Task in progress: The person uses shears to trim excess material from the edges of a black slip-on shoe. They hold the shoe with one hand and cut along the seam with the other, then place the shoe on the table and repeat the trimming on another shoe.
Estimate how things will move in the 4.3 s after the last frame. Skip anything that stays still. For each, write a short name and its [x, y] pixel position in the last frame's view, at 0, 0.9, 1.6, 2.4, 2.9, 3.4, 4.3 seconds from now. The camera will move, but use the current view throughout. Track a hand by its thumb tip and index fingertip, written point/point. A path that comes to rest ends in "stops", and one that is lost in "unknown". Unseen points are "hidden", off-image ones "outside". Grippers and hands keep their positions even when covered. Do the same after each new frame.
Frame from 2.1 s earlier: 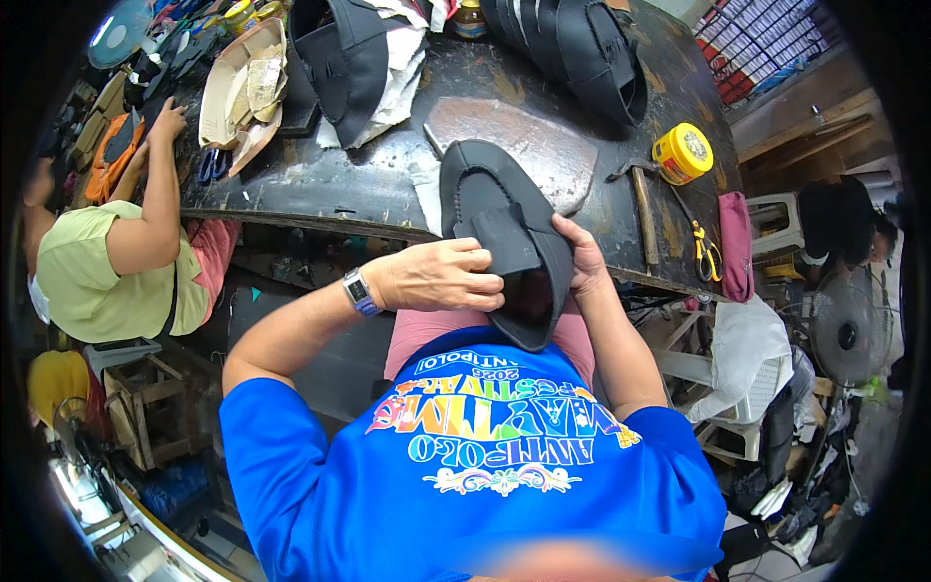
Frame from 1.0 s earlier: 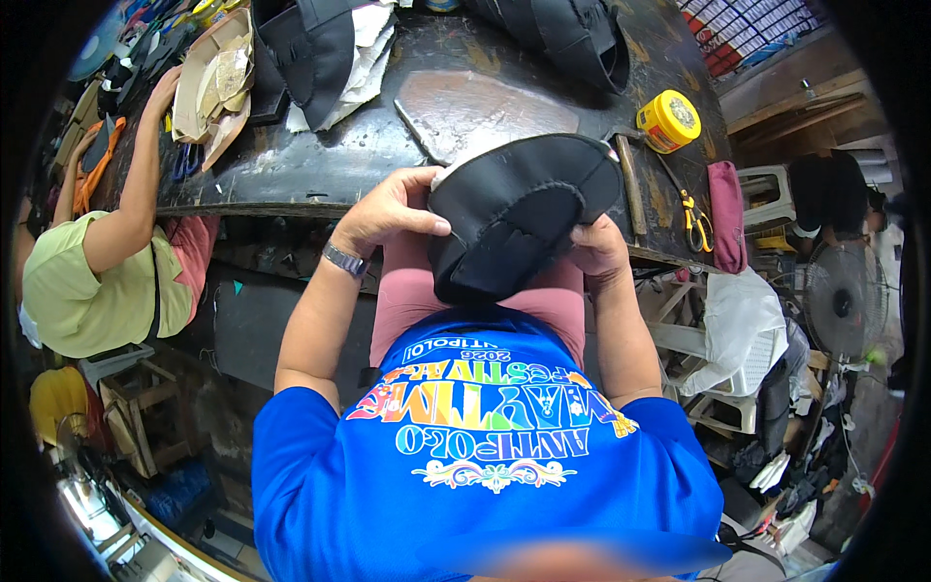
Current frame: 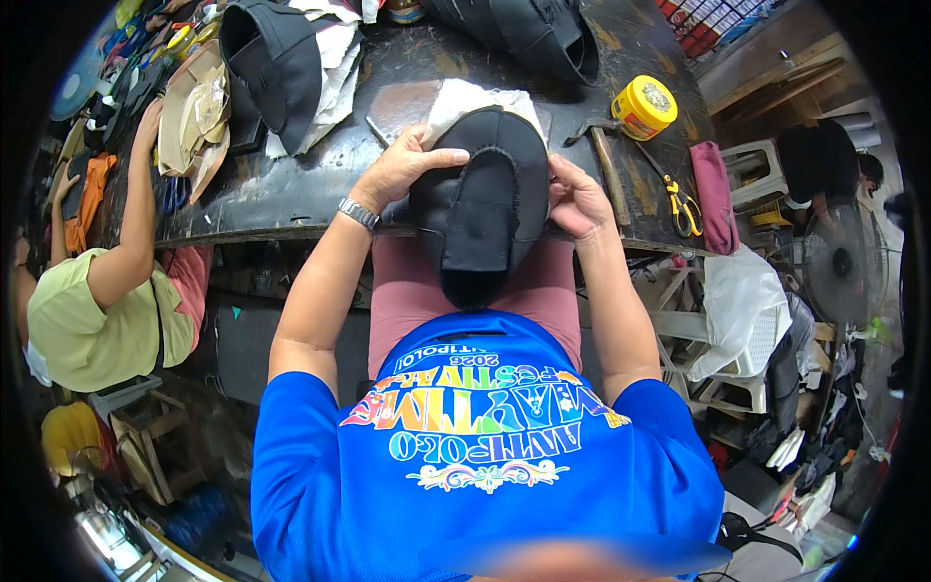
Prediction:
black slip-on shoe upper with white lining: [480, 201] [477, 204] [468, 202] [451, 207] [444, 211] [451, 210] [456, 212]
left hand: [465, 158]/[472, 135] [465, 154]/[468, 128] [455, 144]/[458, 125] [442, 141]/[436, 134] [400, 164]/[409, 172] [449, 153]/[457, 163] [433, 167]/[435, 150]
right hand: [554, 161]/[543, 153] [542, 131]/[531, 127] [541, 174]/[532, 165] [468, 196]/[478, 146] [471, 199]/[471, 155] [473, 207]/[472, 158] [686, 205]/[691, 196]

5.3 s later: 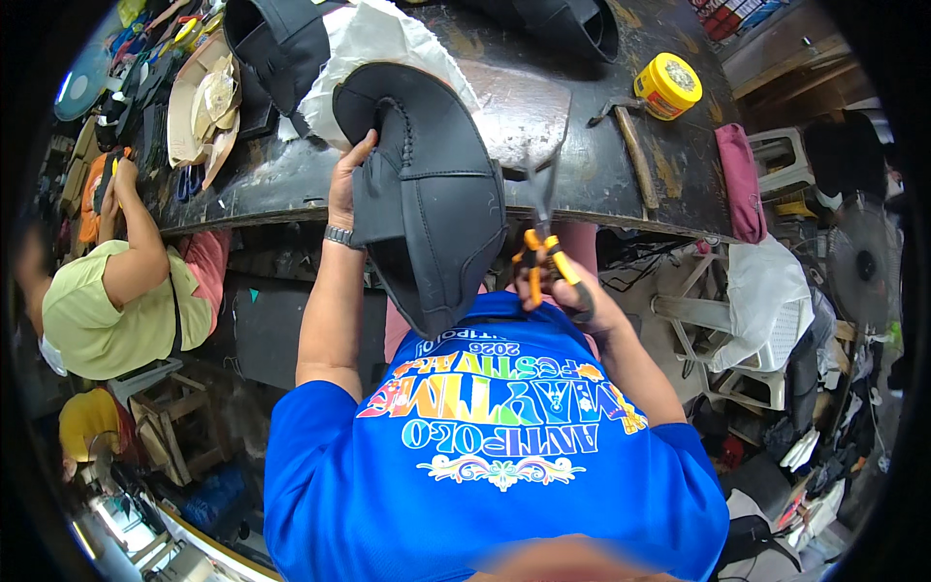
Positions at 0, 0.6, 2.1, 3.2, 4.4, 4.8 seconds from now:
black slip-on shoe upper with white lining: [422, 189] [409, 183] [419, 188] [429, 199] [431, 206] [431, 212]
yellow and black shears: [543, 240] [511, 238] [517, 234] [521, 230] [524, 237] [524, 246]
left hand: [369, 137]/[392, 132] [342, 138]/[350, 119] [363, 138]/[359, 107] [388, 145]/[391, 119] [400, 140]/[410, 118] [403, 150]/[415, 122]
right hand: [554, 287]/[520, 251] [509, 290]/[508, 262] [518, 274]/[518, 269] [520, 267]/[516, 256] [542, 277]/[515, 258] [550, 287]/[507, 265]

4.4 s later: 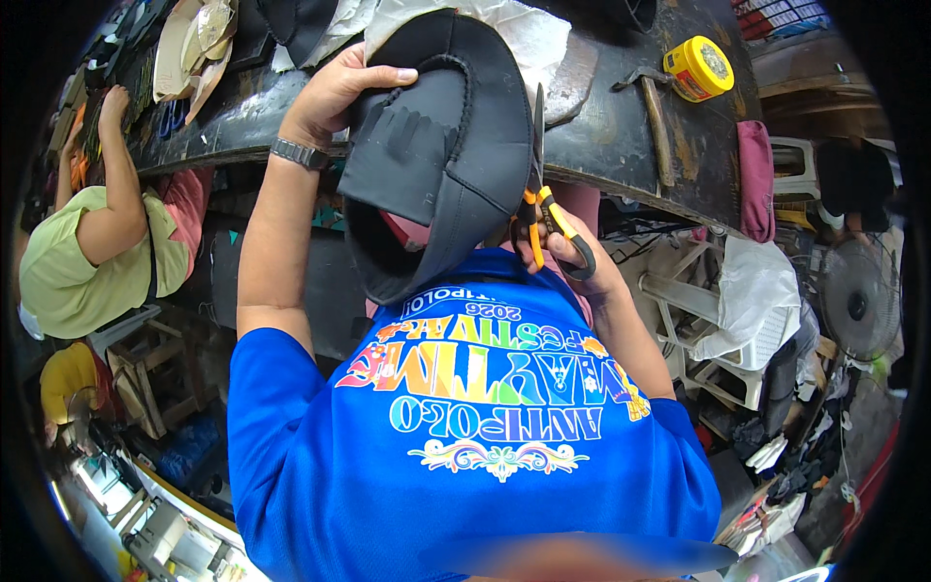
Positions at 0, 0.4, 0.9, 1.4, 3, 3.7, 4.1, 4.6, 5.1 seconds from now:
black slip-on shoe upper with white lining: [433, 150] [433, 157] [435, 165] [433, 170] [444, 174] [445, 173] [440, 173] [442, 182] [445, 172]
yellow and black shears: [537, 195] [536, 205] [540, 200] [538, 204] [550, 207] [553, 205] [557, 202] [549, 207] [557, 204]
left hand: [408, 74]/[421, 53] [411, 85]/[426, 58] [421, 96]/[434, 70] [420, 107]/[437, 82] [440, 113]/[456, 90] [438, 113]/[458, 85] [436, 125]/[460, 93] [446, 134]/[470, 104] [452, 128]/[475, 103]
right hand: [549, 240]/[519, 216] [558, 253]/[510, 223] [549, 246]/[520, 219] [565, 246]/[520, 235] [560, 256]/[529, 224] [549, 250]/[545, 234] [564, 249]/[544, 225] [572, 257]/[526, 215] [573, 245]/[544, 227]

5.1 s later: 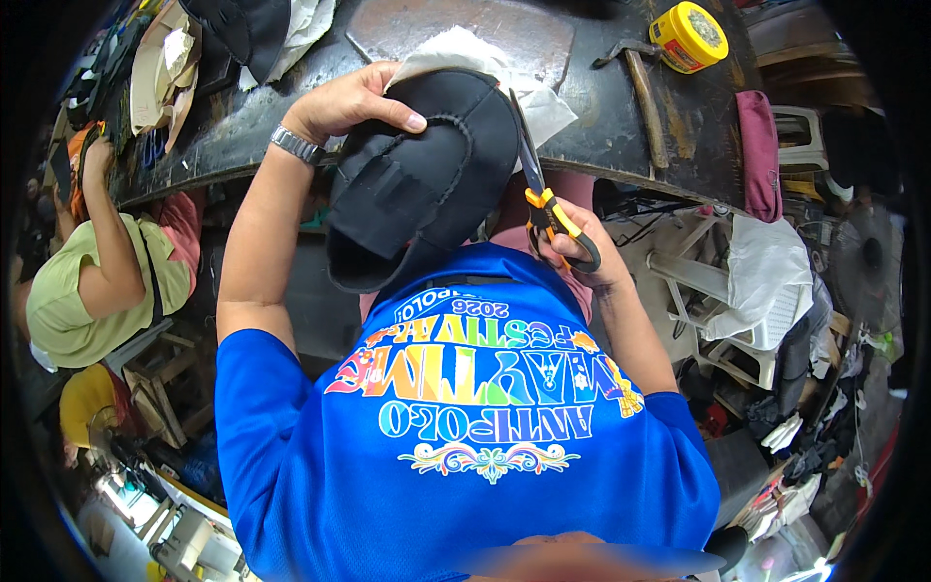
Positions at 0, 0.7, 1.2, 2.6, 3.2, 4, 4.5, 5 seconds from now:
black slip-on shoe upper with white lining: [417, 175] [419, 197] [425, 213] [428, 229] [426, 228] [429, 229] [427, 230] [402, 146]
yellow and black shears: [540, 196] [552, 213] [556, 212] [568, 224] [578, 235] [577, 225] [583, 226] [558, 222]
left hand: [419, 128]/[443, 98] [430, 161]/[462, 133] [448, 188]/[482, 164] [466, 207]/[483, 194] [457, 206]/[489, 186] [468, 213]/[493, 194] [461, 214]/[488, 196] [461, 164]/[482, 160]
right hand: [556, 241]/[530, 220] [562, 262]/[555, 237] [563, 267]/[564, 239] [581, 278]/[578, 253] [593, 282]/[584, 258] [596, 275]/[591, 251] [604, 273]/[604, 249] [556, 265]/[565, 250]

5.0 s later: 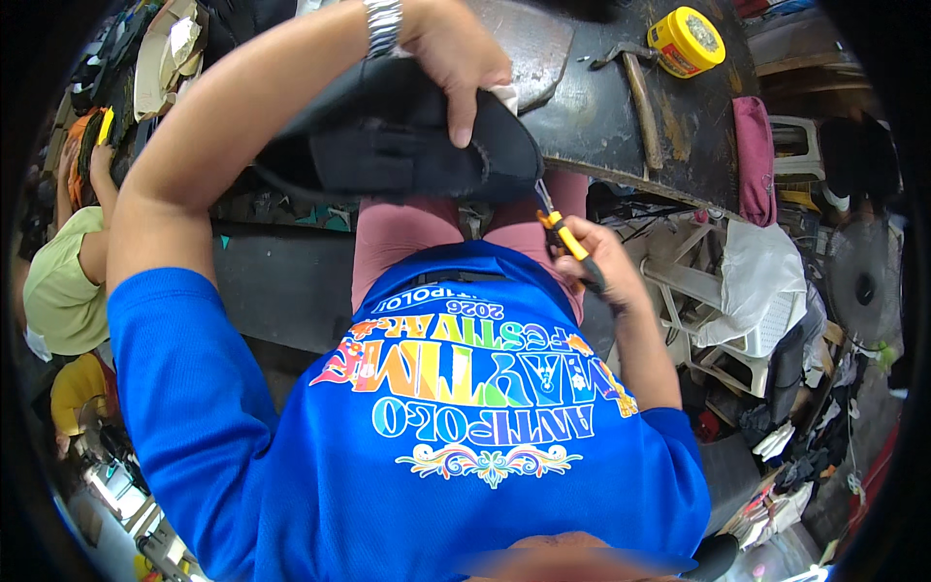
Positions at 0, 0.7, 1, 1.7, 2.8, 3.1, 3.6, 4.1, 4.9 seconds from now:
black slip-on shoe upper with white lining: [400, 138] [404, 98] [400, 87] [386, 85] [373, 99] [376, 97] [365, 90] [359, 92] [347, 86]
yellow and black shears: [553, 220] [541, 174] [542, 179] [515, 177] [507, 180] [504, 170] [490, 169] [491, 162] [487, 187]
left hand: [458, 156]/[479, 155] [497, 163]/[532, 103] [482, 139]/[516, 107] [461, 142]/[486, 103] [444, 171]/[471, 129] [450, 168]/[475, 124] [432, 156]/[457, 112] [421, 155]/[445, 113] [396, 133]/[423, 101]
right hand: [549, 262]/[558, 248] [547, 195]/[536, 217] [557, 206]/[540, 225] [537, 197]/[513, 220] [532, 196]/[513, 228] [542, 191]/[495, 213] [528, 191]/[487, 217] [524, 177]/[481, 209] [514, 205]/[492, 239]

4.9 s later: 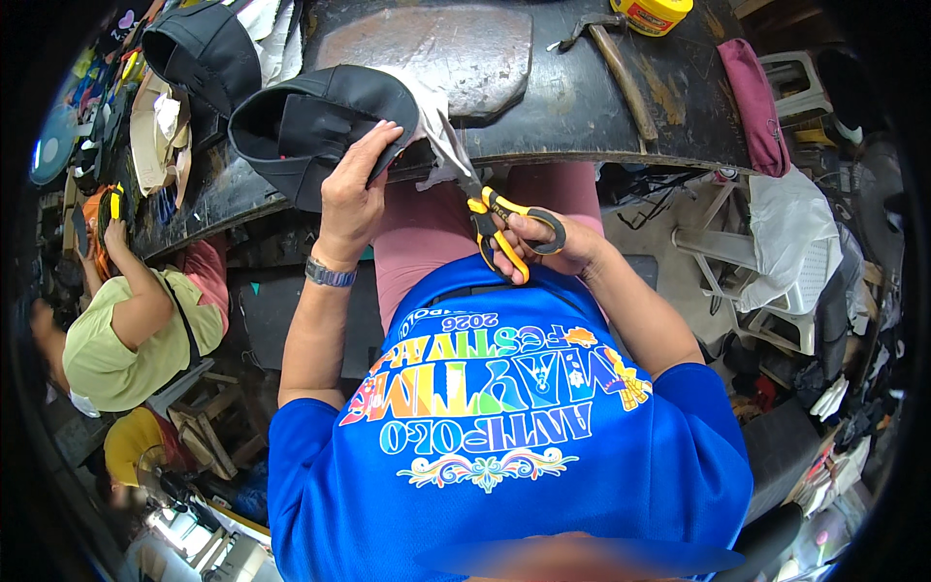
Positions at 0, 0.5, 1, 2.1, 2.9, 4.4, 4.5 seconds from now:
black slip-on shoe upper with white lining: [323, 131] [317, 135] [329, 149] [334, 160] [320, 80] [320, 57] [316, 56]
yellow and black shears: [480, 196] [480, 195] [442, 167] [460, 180] [530, 181] [558, 175] [556, 175]
left hand: [383, 163]/[398, 128] [374, 169]/[387, 132] [387, 197]/[411, 167] [289, 144]/[272, 135] [348, 154]/[333, 118] [354, 124]/[336, 98] [350, 123]/[333, 96]
right hand: [508, 210]/[497, 247] [507, 207]/[498, 245] [471, 173]/[453, 217] [468, 206]/[477, 213] [519, 236]/[540, 179] [545, 230]/[571, 181] [546, 223]/[573, 182]

